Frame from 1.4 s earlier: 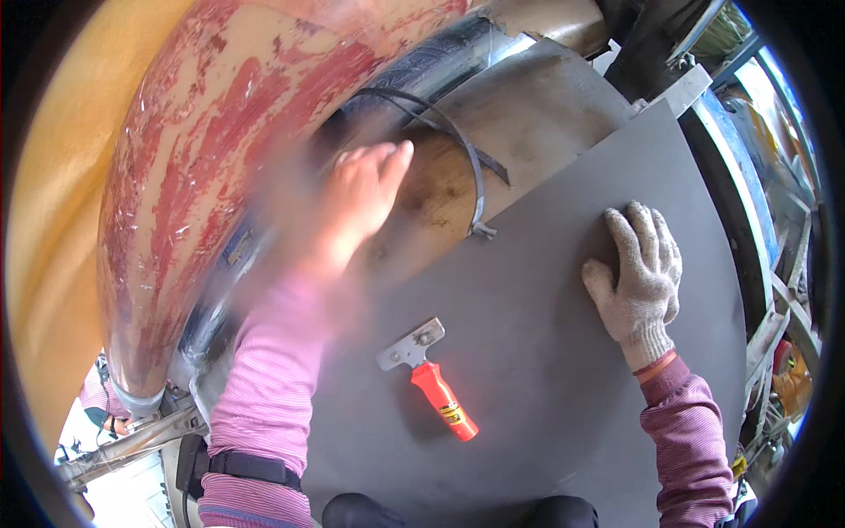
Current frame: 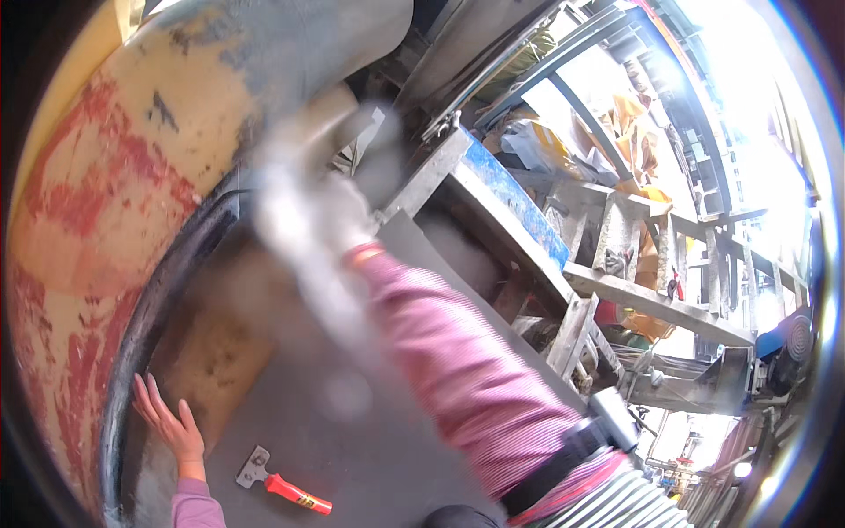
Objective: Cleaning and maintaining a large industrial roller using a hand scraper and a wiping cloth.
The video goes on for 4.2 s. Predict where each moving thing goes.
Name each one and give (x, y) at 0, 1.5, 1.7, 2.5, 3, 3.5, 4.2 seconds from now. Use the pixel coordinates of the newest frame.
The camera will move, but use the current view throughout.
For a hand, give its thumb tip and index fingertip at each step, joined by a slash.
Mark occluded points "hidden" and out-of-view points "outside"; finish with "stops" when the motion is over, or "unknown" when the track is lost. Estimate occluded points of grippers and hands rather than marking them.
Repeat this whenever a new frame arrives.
red-handled metal scraper: (276, 484) (467, 446) (545, 362) (530, 200) stops
dirty gray wiping cloth: (617, 261) (617, 261) (617, 261) (617, 261) (617, 261) (617, 261) (580, 334)
left hand: (179, 399)/(145, 375) (346, 442)/(304, 403) (426, 347)/(412, 305) (376, 328)/(358, 283) (427, 321)/(414, 278) (455, 327)/(432, 283) (465, 331)/(438, 286)
right hand: (320, 198)/(323, 206) (466, 471)/(478, 429) (537, 391)/(550, 354) (524, 272)/(523, 263) (609, 361)/(620, 345) (625, 275)/(640, 272) (600, 317)/(588, 320)

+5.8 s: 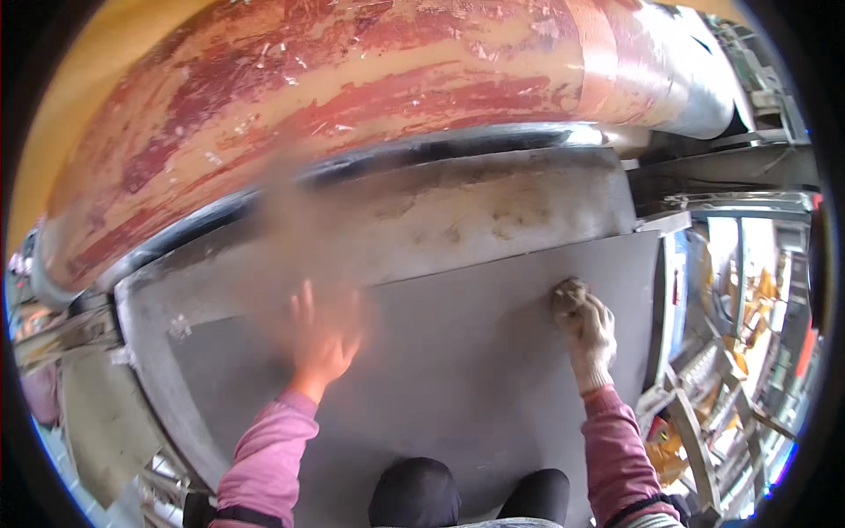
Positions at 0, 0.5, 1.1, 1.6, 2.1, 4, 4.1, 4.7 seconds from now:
dirty gray wiping cloth: (568, 298) (459, 161) (346, 154) (247, 214) (154, 234) (257, 223) (193, 250) (128, 274)
left hand: (357, 335)/(352, 293) (352, 345)/(325, 297) (204, 379)/(179, 356) (217, 391)/(196, 363) (218, 383)/(192, 351) (218, 380)/(191, 353) (221, 371)/(196, 342) (227, 374)/(203, 343)
right hand: (571, 318)/(576, 299) (435, 147)/(439, 129) (337, 160)/(331, 143) (225, 227)/(218, 226) (153, 251)/(143, 251) (245, 237)/(242, 229) (197, 244)/(192, 234) (128, 281)/(132, 274)

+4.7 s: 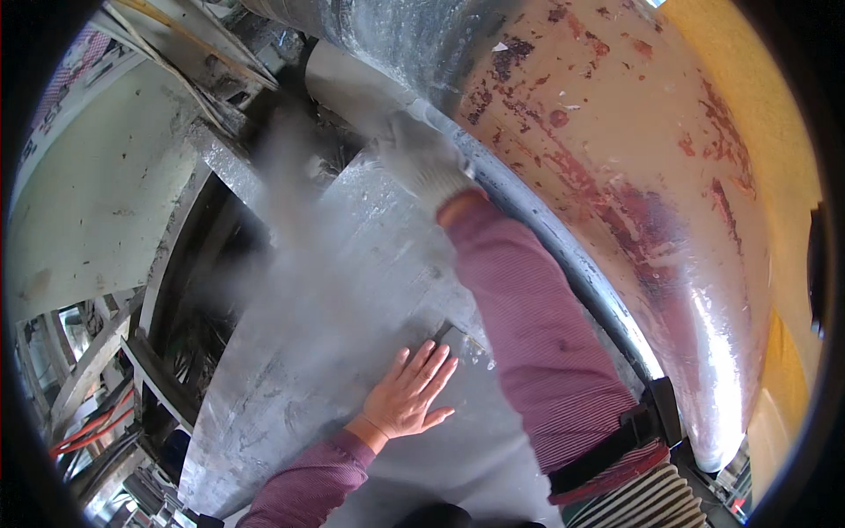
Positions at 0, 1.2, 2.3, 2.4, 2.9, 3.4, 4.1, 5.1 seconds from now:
dirty gray wiping cloth: (391, 135) (584, 339) (615, 357) (634, 383) (613, 351) (579, 304) hidden hidden
left hand: (447, 410)/(450, 361) (406, 401)/(400, 352) (490, 365)/(501, 325) (496, 367)/(507, 325) (531, 241)/(525, 209) unknown
right hand: (397, 152)/(402, 149) (579, 342)/(577, 331) (620, 348)/(622, 333) (638, 375)/(640, 365) (648, 375)/(653, 366) (598, 300)/(597, 288) (518, 215)/(520, 202) (648, 372)/(653, 358)

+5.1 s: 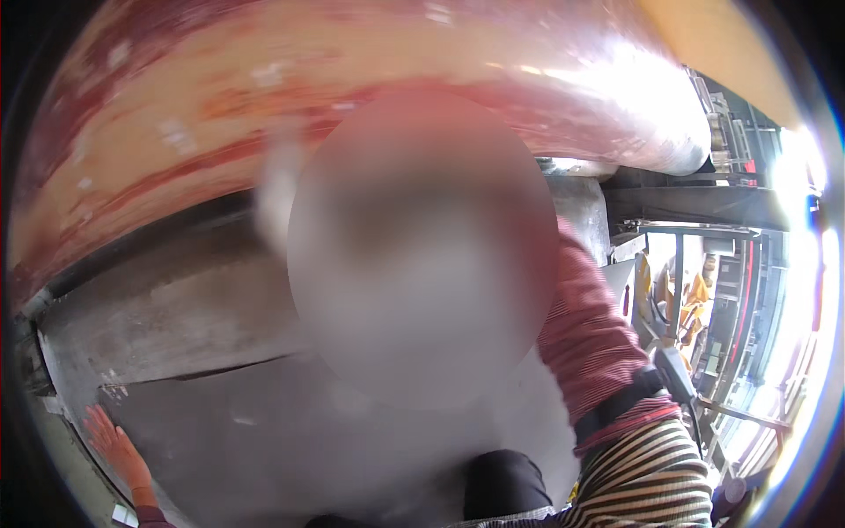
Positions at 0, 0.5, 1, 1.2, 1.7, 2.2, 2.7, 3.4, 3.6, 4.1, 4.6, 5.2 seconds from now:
dirty gray wiping cloth: hidden hidden (242, 201) (212, 204) (161, 221) (218, 197) (295, 188) (397, 184) (542, 175) (488, 185) hidden hidden
right hand: (438, 144)/(429, 123) (406, 188)/(396, 167) (295, 203)/(298, 184) (275, 204)/(270, 172) (164, 207)/(148, 196) (214, 206)/(199, 187) (107, 236)/(103, 224) (411, 154)/(408, 137) (533, 146)/(528, 132) (480, 166)/(478, 148) (427, 156)/(427, 136) (274, 186)/(247, 162)

